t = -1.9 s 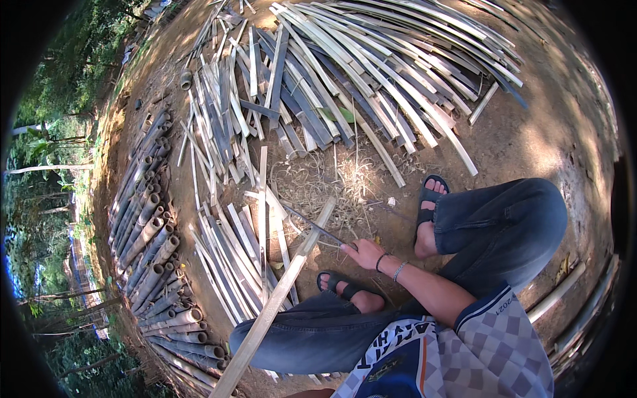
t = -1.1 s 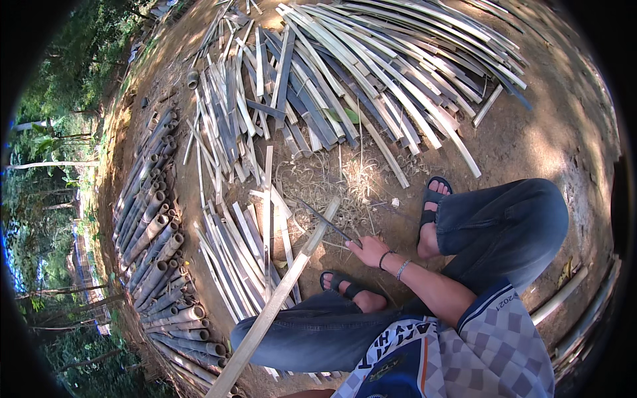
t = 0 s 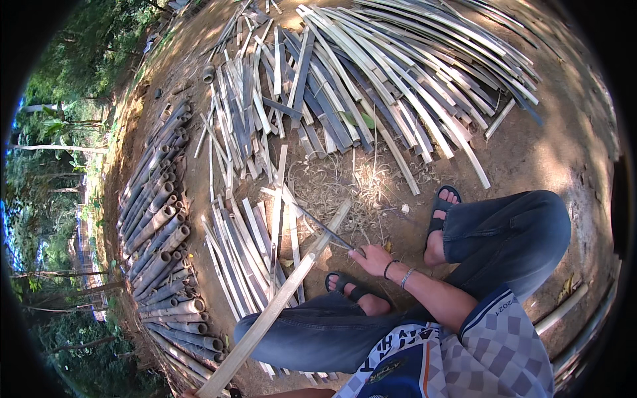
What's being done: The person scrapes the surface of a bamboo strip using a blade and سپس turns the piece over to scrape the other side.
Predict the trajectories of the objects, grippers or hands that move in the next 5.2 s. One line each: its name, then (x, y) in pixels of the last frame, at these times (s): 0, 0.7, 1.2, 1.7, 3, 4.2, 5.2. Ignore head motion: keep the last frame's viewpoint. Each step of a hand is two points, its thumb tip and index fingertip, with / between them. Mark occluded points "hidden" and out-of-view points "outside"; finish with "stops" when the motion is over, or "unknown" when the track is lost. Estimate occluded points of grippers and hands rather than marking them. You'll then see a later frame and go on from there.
long pale bamboo strip with tapered tip: (277, 303) (276, 305) hidden hidden (273, 306) (274, 307) (220, 373)
dark steel machete: (329, 233) (314, 248) (328, 238) (349, 227) (329, 239) (340, 229) (363, 190)
left hand: outside/(214, 395) outside unknown
right hand: (351, 254)/(363, 259) (349, 258)/(361, 261) (354, 256)/(366, 258) (360, 248)/(372, 253) (359, 252)/(369, 256) (359, 245)/(371, 254) (366, 217)/(379, 226)

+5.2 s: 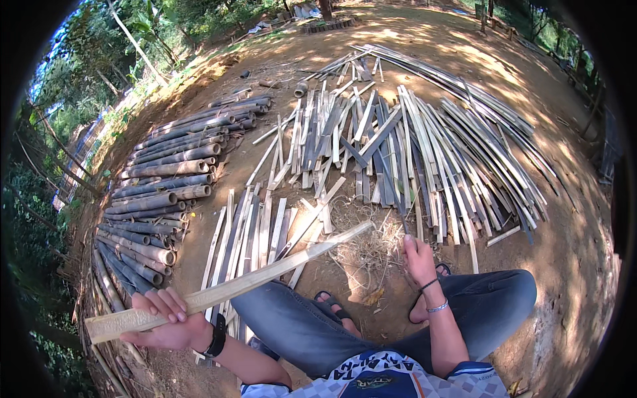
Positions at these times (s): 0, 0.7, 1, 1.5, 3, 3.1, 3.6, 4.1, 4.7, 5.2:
long pale bamboo strip with tapered tip: (237, 287) (107, 228) (170, 217) (232, 252) (217, 263) (216, 269) (221, 271) (232, 272) (246, 277) (247, 272)
dark steel machete: (405, 221) (387, 182) (369, 197) (354, 265) (385, 247) (380, 251) (375, 261) (352, 263) (320, 271) (319, 269)
right hand: (400, 238)/(401, 253) (385, 214)/(386, 228) (373, 224)/(374, 238) (362, 281)/(369, 294) (388, 264)/(400, 274) (385, 266)/(398, 276) (384, 272)/(397, 284) (359, 283)/(366, 296) (335, 298)/(341, 302) (341, 291)/(346, 299)

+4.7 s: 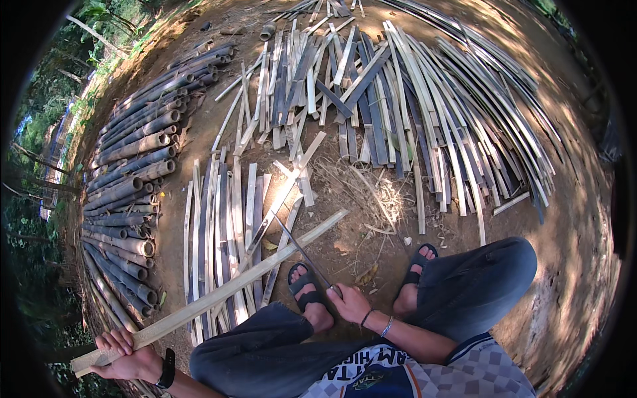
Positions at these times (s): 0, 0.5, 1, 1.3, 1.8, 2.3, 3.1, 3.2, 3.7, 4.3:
long pale bamboo strip with tapered tip: (217, 296) (219, 288) (220, 280) (220, 278) (216, 280) (217, 276) stops
dark steel machete: (307, 258) (306, 251) (339, 237) (343, 236) (321, 242) (345, 234) (355, 242) (357, 243) (352, 241) (332, 240)
left hand: (88, 364)/(107, 348) (83, 355)/(99, 334) (82, 343)/(97, 320) (82, 339)/(97, 317) (82, 341)/(97, 319) (83, 339)/(98, 316) stops
right hand: (328, 292)/(335, 292) (334, 279)/(341, 283) (344, 264)/(348, 272) (342, 264)/(348, 271) (339, 268)/(346, 273) (347, 263)/(355, 270) (356, 264)/(362, 271) (357, 264)/(363, 272) (356, 262)/(359, 273) (344, 266)/(349, 272)

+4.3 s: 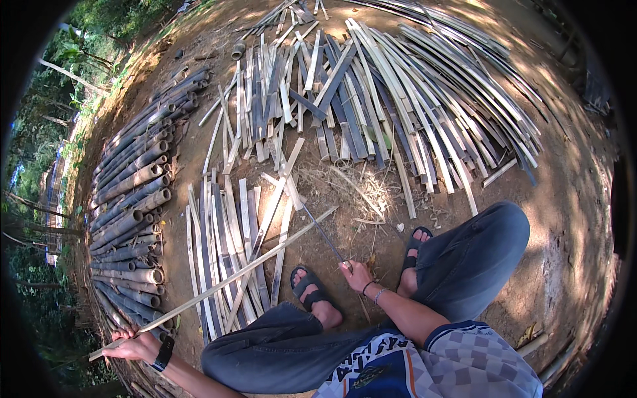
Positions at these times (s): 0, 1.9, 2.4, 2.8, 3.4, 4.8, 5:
dark steel machete: (326, 239) (336, 234) (334, 235) (344, 233) (345, 234) (345, 229) (341, 229)
right hand: (342, 262)/(349, 267) (339, 254)/(347, 258) (346, 254)/(352, 260) stops

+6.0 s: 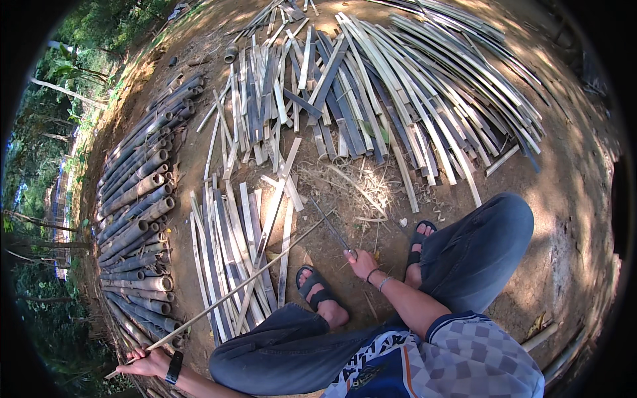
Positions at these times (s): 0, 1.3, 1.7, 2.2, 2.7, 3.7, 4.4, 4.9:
long pale bamboo strip with tapered tip: (227, 296) (227, 296) (226, 297) (227, 297) (226, 297) (227, 294) (214, 309) (207, 346)
dark steel machete: (333, 230) (321, 234) (316, 233) (346, 231) (334, 231) (338, 235) (303, 245) (310, 268)
left hand: (117, 370)/(130, 358) (117, 371)/(130, 357) (116, 370)/(128, 356) (116, 371)/(129, 357) (115, 370)/(128, 357) (114, 370)/(128, 357) (115, 383)/(126, 365) outside
right hand: (345, 251)/(353, 258) (335, 257)/(344, 262) (335, 257)/(343, 262) (347, 248)/(354, 256) (340, 252)/(348, 260) (342, 252)/(350, 261) (324, 269)/(333, 270) (323, 299)/(331, 294)

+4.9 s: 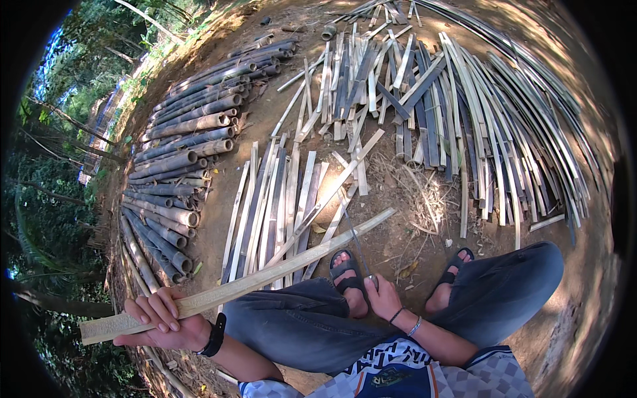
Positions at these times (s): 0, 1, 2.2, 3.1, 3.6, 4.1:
long pale bamboo strip with tapered tip: (244, 286) (268, 289) (268, 293) (283, 281) (283, 279) (285, 273)
dark steel machete: (359, 250) (357, 248) (318, 268) (350, 246) (337, 244) (381, 245)
left hand: (115, 341)/(144, 324) (119, 373)/(152, 355) (119, 380)/(153, 357) (116, 378)/(149, 353) (115, 372)/(146, 350) (112, 358)/(143, 339)
right hand: (362, 284)/(367, 282) (365, 295)/(369, 292) (347, 319)/(352, 313) (365, 292)/(367, 290) (366, 285)/(368, 286) (378, 269)/(380, 275)

